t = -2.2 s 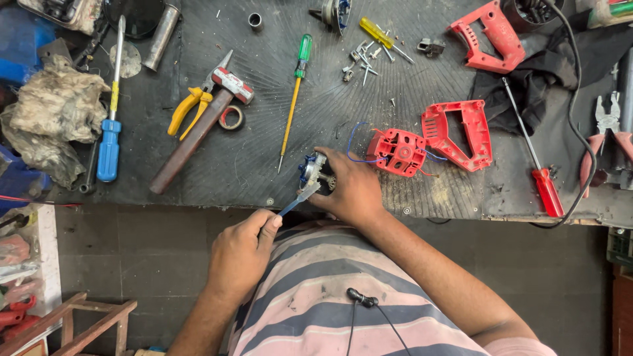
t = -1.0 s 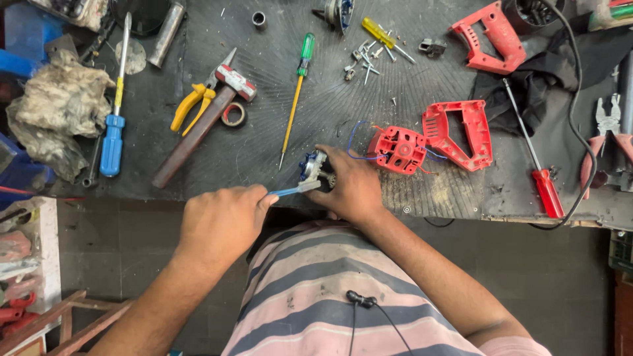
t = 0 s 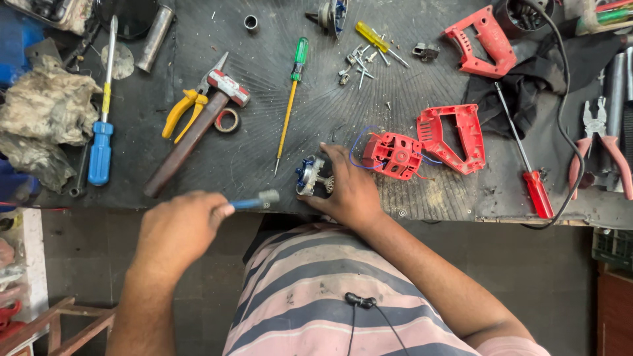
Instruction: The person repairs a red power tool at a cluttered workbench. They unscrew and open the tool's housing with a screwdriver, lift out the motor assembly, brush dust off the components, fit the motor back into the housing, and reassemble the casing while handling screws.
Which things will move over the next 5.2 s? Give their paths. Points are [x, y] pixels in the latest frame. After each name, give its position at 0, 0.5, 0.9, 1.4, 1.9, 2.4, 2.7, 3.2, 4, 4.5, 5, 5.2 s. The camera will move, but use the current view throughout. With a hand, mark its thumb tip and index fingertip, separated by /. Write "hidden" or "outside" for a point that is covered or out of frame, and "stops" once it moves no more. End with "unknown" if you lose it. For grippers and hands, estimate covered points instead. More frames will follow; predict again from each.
blue toothbrush: [245, 204] [227, 158] stops
motor armature with metal end plate: [315, 178] [331, 182] [329, 183] [286, 188] [316, 229] [316, 230] [320, 217] [321, 213] [330, 226] [278, 243] [286, 261] [301, 262]
red motor housing with wires: [394, 155] [394, 155] [389, 154] [457, 198] [393, 221] [378, 217] [379, 210] [388, 214] [385, 225] [341, 265] [345, 272] [362, 268]
left hand: [224, 211]/[217, 210] [300, 213]/[302, 141] [311, 207]/[330, 153] [270, 218]/[264, 158] [304, 272]/[284, 190] [313, 271]/[298, 188] [326, 259]/[310, 180] [325, 260]/[323, 181] [338, 280]/[329, 188] [290, 296]/[311, 207] [298, 315]/[314, 225] [308, 316]/[317, 223]
right hand: [300, 197]/[322, 139] [372, 198]/[388, 179] [390, 180]/[401, 128] [473, 173]/[439, 150] [412, 252]/[397, 182] [395, 244]/[394, 182] [388, 240]/[396, 180] [393, 252]/[412, 187] [391, 264]/[407, 195] [356, 317]/[374, 235] [355, 317]/[368, 243] [365, 311]/[383, 235]

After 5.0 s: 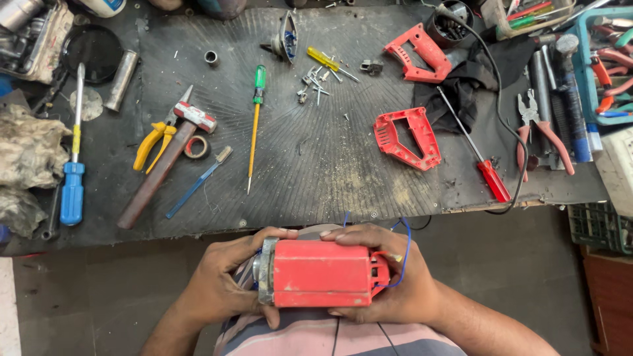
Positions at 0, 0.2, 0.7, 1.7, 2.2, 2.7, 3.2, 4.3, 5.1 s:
motor armature with metal end plate: [265, 271] [279, 270] [294, 251] [305, 232] [313, 228] [312, 196] [302, 181] [293, 160] [287, 159]
red motor housing with wires: [324, 274] [337, 269] [344, 247] [348, 233] [354, 228] [323, 209] [320, 195] [313, 165] [317, 163]
left hand: [284, 324]/[290, 234] [293, 324]/[292, 231] [311, 302]/[293, 218] [322, 273]/[296, 195] [330, 276]/[306, 190] [335, 236]/[302, 167] [315, 211]/[294, 163] [169, 207]/[241, 155] [284, 200]/[243, 144]
right hand: [338, 317]/[340, 241] [348, 310]/[355, 233] [359, 274]/[359, 210] [373, 237]/[346, 207] [378, 240]/[350, 200] [355, 206]/[370, 162] [315, 228]/[328, 157] [324, 189]/[319, 134] [297, 108]/[319, 57]

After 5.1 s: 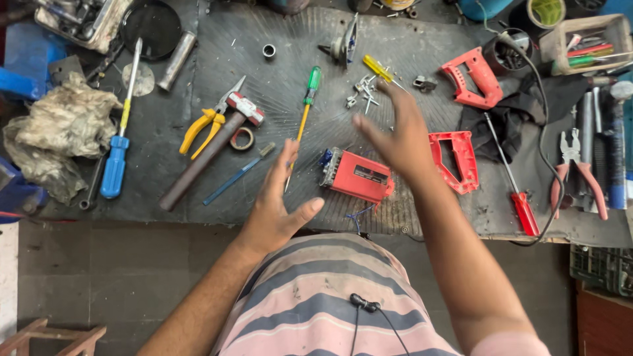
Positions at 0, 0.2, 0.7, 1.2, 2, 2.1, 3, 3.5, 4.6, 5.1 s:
motor armature with metal end plate: [329, 167] [329, 167] [329, 167] [329, 167] [329, 167] [329, 167] [329, 167] [329, 167] [334, 173] [352, 201]
red motor housing with wires: [362, 178] [362, 178] [362, 178] [362, 178] [362, 178] [362, 178] [362, 178] [362, 178] [347, 178] [368, 207]
grey metal gear case with spindle: [343, 44] [343, 44] [359, 105] [373, 210] [393, 201] [397, 204] [380, 243] [315, 231] [267, 205] [321, 180]
left hand: [320, 204]/[286, 142] [313, 207]/[279, 143] [298, 210]/[253, 146] [355, 219]/[359, 182] [322, 249]/[375, 204] [314, 252]/[378, 207] [328, 234]/[327, 195] [314, 227]/[327, 204] [251, 196]/[267, 178] [306, 185]/[307, 148]
right hand: [346, 116]/[377, 68] [324, 68]/outside [343, 140]/[359, 63] [377, 252]/[375, 176] [418, 229]/[388, 177] [421, 238]/[394, 177] [401, 284]/[383, 198] [328, 275]/[318, 187] [325, 209]/[351, 145] [335, 231]/[350, 173]

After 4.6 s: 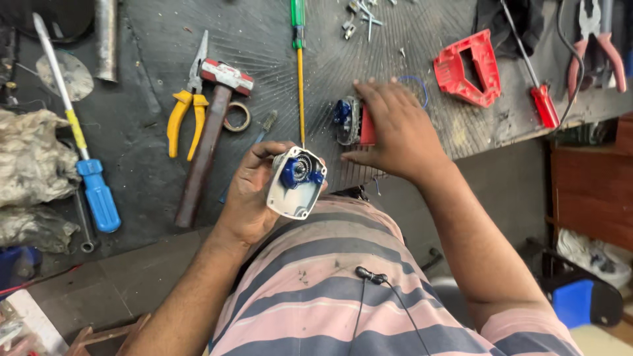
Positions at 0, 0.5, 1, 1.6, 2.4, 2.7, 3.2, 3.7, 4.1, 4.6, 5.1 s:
motor armature with metal end plate: [347, 121] [376, 146] hidden hidden hidden [371, 125] hidden hidden hidden hidden hidden
red motor housing with wires: [368, 125] [400, 151] [395, 144] [400, 140] [389, 140] [394, 143] [390, 143] [388, 144] [398, 145] hidden hidden
grey metal gear case with spindle: [297, 183] [360, 146] [388, 146] [388, 140] [374, 139] [378, 144] [380, 144] [372, 143] [358, 135] [384, 152] [398, 138]
left hand: [278, 181]/[284, 153] [347, 157]/[334, 113] [376, 157]/[383, 115] [395, 179]/[381, 109] [381, 178]/[366, 88] [386, 181]/[373, 93] [383, 184]/[378, 89] [380, 184]/[368, 104] [386, 178]/[363, 87] [413, 181]/[392, 109] [252, 158]/[307, 76]
right hand: [347, 161]/[360, 83] [365, 181]/[365, 116] [362, 182]/[355, 114] [366, 180]/[355, 113] [352, 180]/[348, 109] [351, 172]/[354, 101] [353, 182]/[349, 113] [353, 183]/[346, 112] [362, 180]/[355, 94] [373, 188]/[370, 101] [373, 170]/[416, 107]

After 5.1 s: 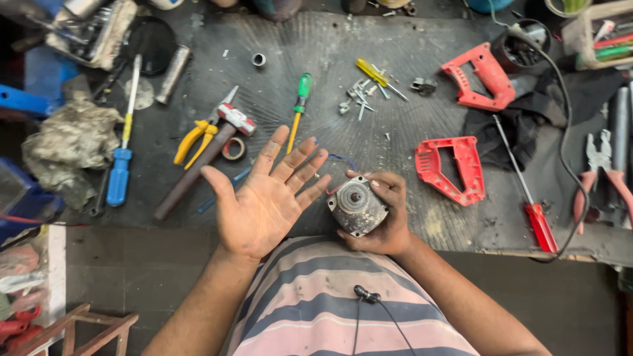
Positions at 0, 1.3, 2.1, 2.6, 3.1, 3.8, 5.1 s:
red motor housing with wires: hidden [332, 192] [337, 200] [341, 205] [341, 202] [343, 197] [334, 201]
grey metal gear case with spindle: [357, 207] [351, 204] [377, 232] [365, 230] [349, 220] [351, 230] [352, 225]
dirty beige rag: [67, 150] [72, 139] [248, 187] [232, 186] [168, 135] stops
left hand: [204, 172]/[287, 131] [79, 126]/[62, 140] [340, 207]/[340, 187] [273, 214]/[251, 207] [333, 261]/[336, 186] [329, 258]/[338, 198] [368, 102]/[370, 80]
right hand: [333, 231]/[372, 181] [335, 226]/[359, 175] [353, 258]/[388, 200] [357, 261]/[373, 201] [353, 255]/[366, 197] [359, 263]/[366, 203] [342, 254]/[361, 195]

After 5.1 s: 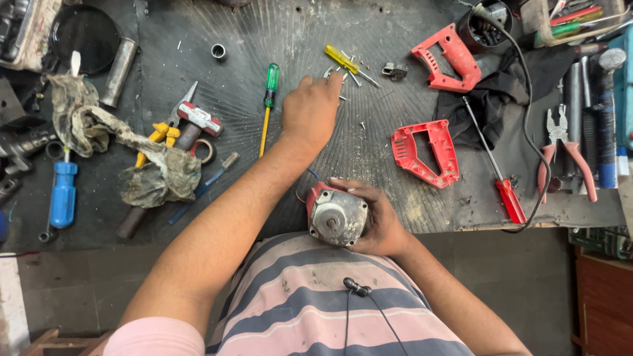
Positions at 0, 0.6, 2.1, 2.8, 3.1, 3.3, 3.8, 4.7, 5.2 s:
red motor housing with wires: [316, 196] hidden hidden [316, 184] [314, 186] [311, 196] [312, 193] [331, 206] [323, 194]
grey metal gear case with spindle: [337, 219] [331, 228] [320, 235] [329, 211] [332, 210] [335, 207] [336, 203] [318, 182] [308, 171]
long silver screw: hidden [338, 98] [338, 98] [338, 98] [340, 103] [328, 104] [300, 222] hidden hidden
left hand: [340, 90]/[341, 67] [349, 211]/[353, 194] [347, 220]/[337, 201] [331, 94]/[330, 93] [337, 97]/[341, 96] [323, 108]/[321, 97] [290, 231]/[288, 227] [311, 207]/[292, 203] [291, 193]/[287, 189]
right hand: [329, 248]/[344, 188] [328, 243]/[330, 195] [327, 243]/[330, 213] [321, 242]/[339, 178] [322, 238]/[344, 179] [326, 237]/[345, 173] [332, 233]/[346, 172] [308, 232]/[333, 143] [287, 200]/[332, 136]

